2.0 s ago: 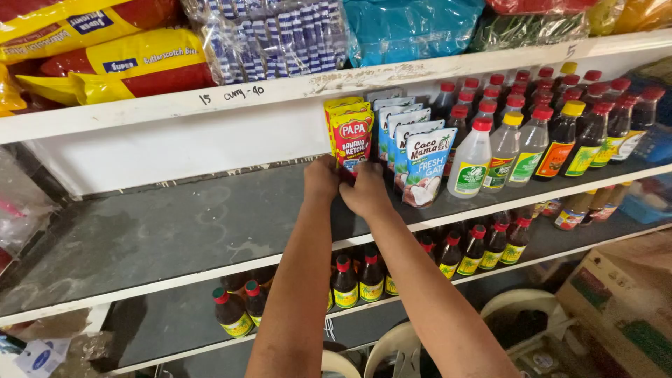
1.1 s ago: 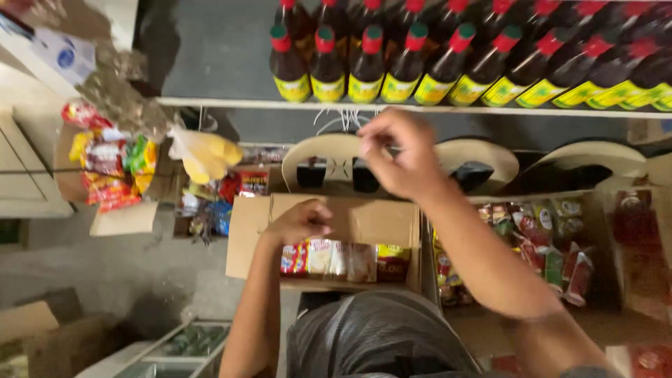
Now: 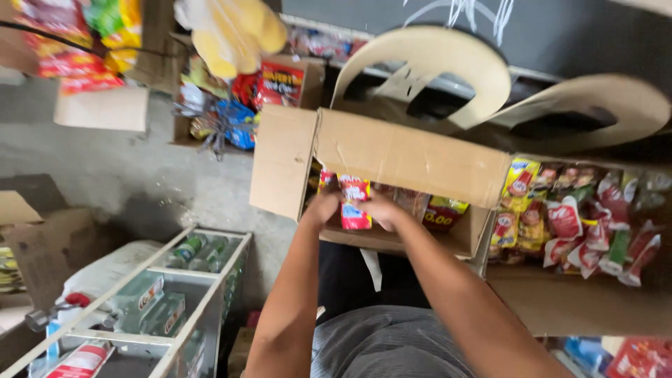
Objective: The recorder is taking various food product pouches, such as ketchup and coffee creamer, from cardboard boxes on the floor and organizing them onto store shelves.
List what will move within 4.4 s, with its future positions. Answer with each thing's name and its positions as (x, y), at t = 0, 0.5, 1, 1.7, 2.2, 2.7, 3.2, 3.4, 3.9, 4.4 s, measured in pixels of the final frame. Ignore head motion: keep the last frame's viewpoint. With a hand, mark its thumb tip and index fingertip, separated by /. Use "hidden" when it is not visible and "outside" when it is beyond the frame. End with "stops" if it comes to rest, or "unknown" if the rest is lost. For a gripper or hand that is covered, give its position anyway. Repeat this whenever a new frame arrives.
red and yellow Papa banana ketchup pouch: (355, 204) (467, 264) hidden hidden hidden hidden hidden hidden hidden hidden
left hand: (345, 195)/(347, 188) (446, 248)/(438, 214) unknown
right hand: (352, 203)/(349, 194) (466, 275)/(441, 237) unknown

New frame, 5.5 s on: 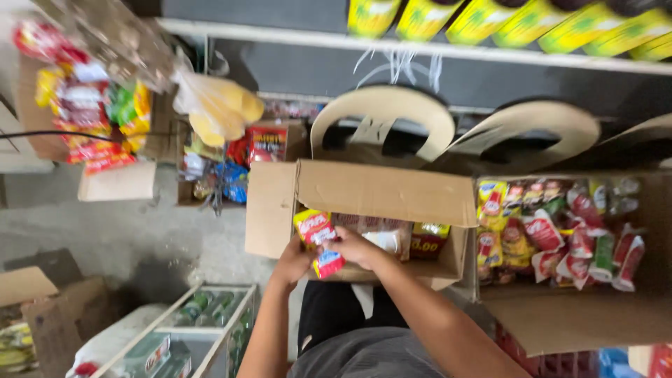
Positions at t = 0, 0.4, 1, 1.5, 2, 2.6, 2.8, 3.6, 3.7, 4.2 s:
red and yellow Papa banana ketchup pouch: (318, 243) (356, 235) hidden hidden hidden hidden hidden hidden hidden hidden
brown cardboard box with flaps: (373, 220) (373, 220) (373, 220) (373, 220) (373, 220) (373, 220) (373, 220) (378, 211) (377, 204) (387, 203)
single Coffee mate creamer pouch: (391, 237) (391, 237) (391, 237) (391, 237) (391, 237) (391, 237) (391, 237) (391, 237) (391, 237) (400, 222)
left hand: (320, 248)/(317, 235) (359, 271)/(354, 234) unknown
right hand: (325, 239)/(323, 233) (366, 254)/(358, 222) unknown

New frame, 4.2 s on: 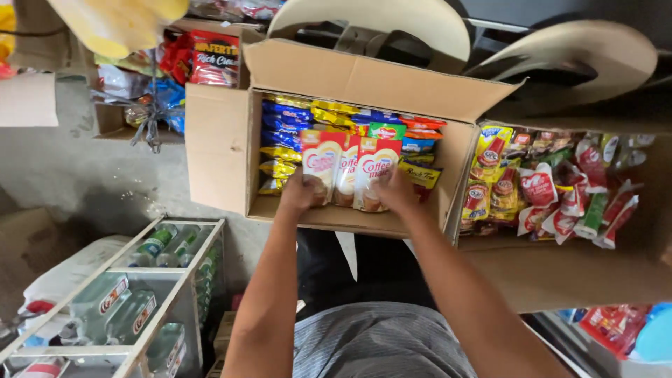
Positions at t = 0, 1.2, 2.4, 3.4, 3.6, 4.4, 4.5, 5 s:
pair of Coffee mate creamer pouches: (328, 167) (345, 199) hidden hidden hidden hidden hidden hidden
single Coffee mate creamer pouch: (376, 173) hidden (356, 218) stops
left hand: (317, 184)/(314, 176) (329, 201)/(332, 181) unknown
right hand: (375, 179)/(388, 170) (362, 206)/(364, 163) unknown

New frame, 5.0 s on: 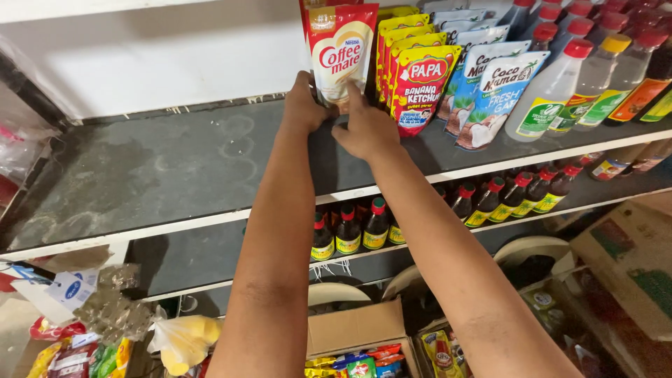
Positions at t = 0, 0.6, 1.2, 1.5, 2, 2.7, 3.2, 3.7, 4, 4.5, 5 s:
single Coffee mate creamer pouch: outside outside outside outside outside outside (357, 282) (345, 89) (344, 78) (346, 68) (333, 136)
left hand: (338, 114)/(315, 84) (341, 109)/(303, 85) (332, 243)/(322, 227) outside outside outside (336, 288)/(318, 270) (326, 118)/(310, 94) (336, 122)/(312, 101) (333, 116)/(315, 101) (311, 206)/(291, 194)
right hand: (337, 132)/(353, 84) (335, 133)/(336, 70) (334, 205)/(340, 198) outside outside outside (361, 294)/(369, 261) (350, 119)/(365, 94) (344, 133)/(366, 96) (341, 132)/(363, 93) (329, 195)/(332, 190)

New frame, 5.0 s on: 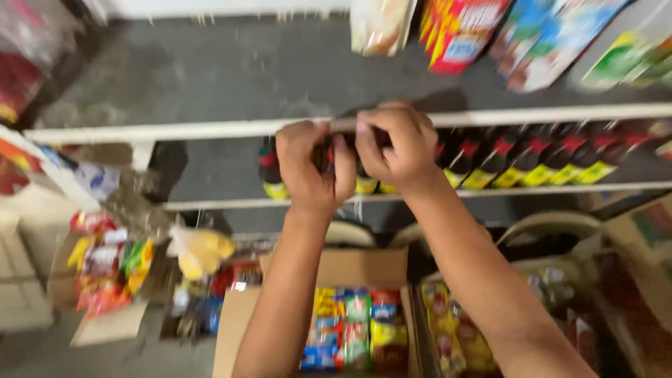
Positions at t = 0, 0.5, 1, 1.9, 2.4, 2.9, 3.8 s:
green Del Monte tomato sauce pouches: (356, 320) (355, 316) (359, 310) (349, 309) (370, 285) (449, 162) (481, 17)
left hand: (338, 131)/(316, 111) (345, 344)/(339, 339) (353, 344)/(348, 335) (308, 321)/(312, 314) (365, 300)/(368, 293) (469, 140)/(468, 125) (468, 57)/(451, 5)
right hand: (362, 120)/(366, 114) (362, 342)/(370, 334) (361, 342)/(373, 327) (364, 318)/(362, 308) (378, 272)/(374, 263) (485, 155)/(485, 111) (475, 57)/(508, 32)

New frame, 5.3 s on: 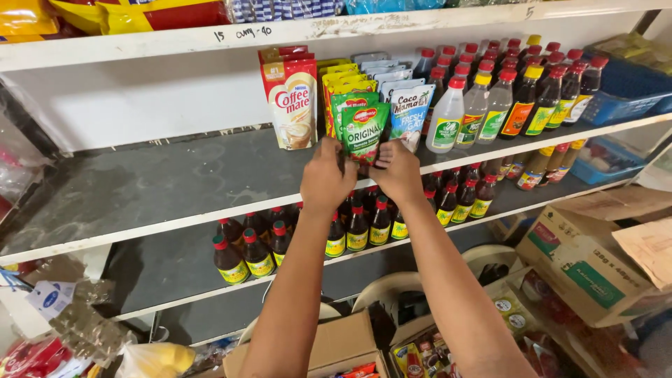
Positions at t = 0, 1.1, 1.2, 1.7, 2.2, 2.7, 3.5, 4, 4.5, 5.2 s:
yellow Birch Tree milk powder packs: hidden outside outside outside outside outside (285, 366) (256, 320) (196, 316) (162, 322)
left hand: (346, 157)/(334, 144) outside outside outside outside outside outside/(279, 360) outside/(179, 323) (151, 374)/(147, 341) (102, 329)/(99, 315)
right hand: (363, 165)/(379, 149) outside outside outside outside outside outside/(270, 345) outside/(255, 304) (173, 364)/(195, 297) (142, 369)/(160, 300)

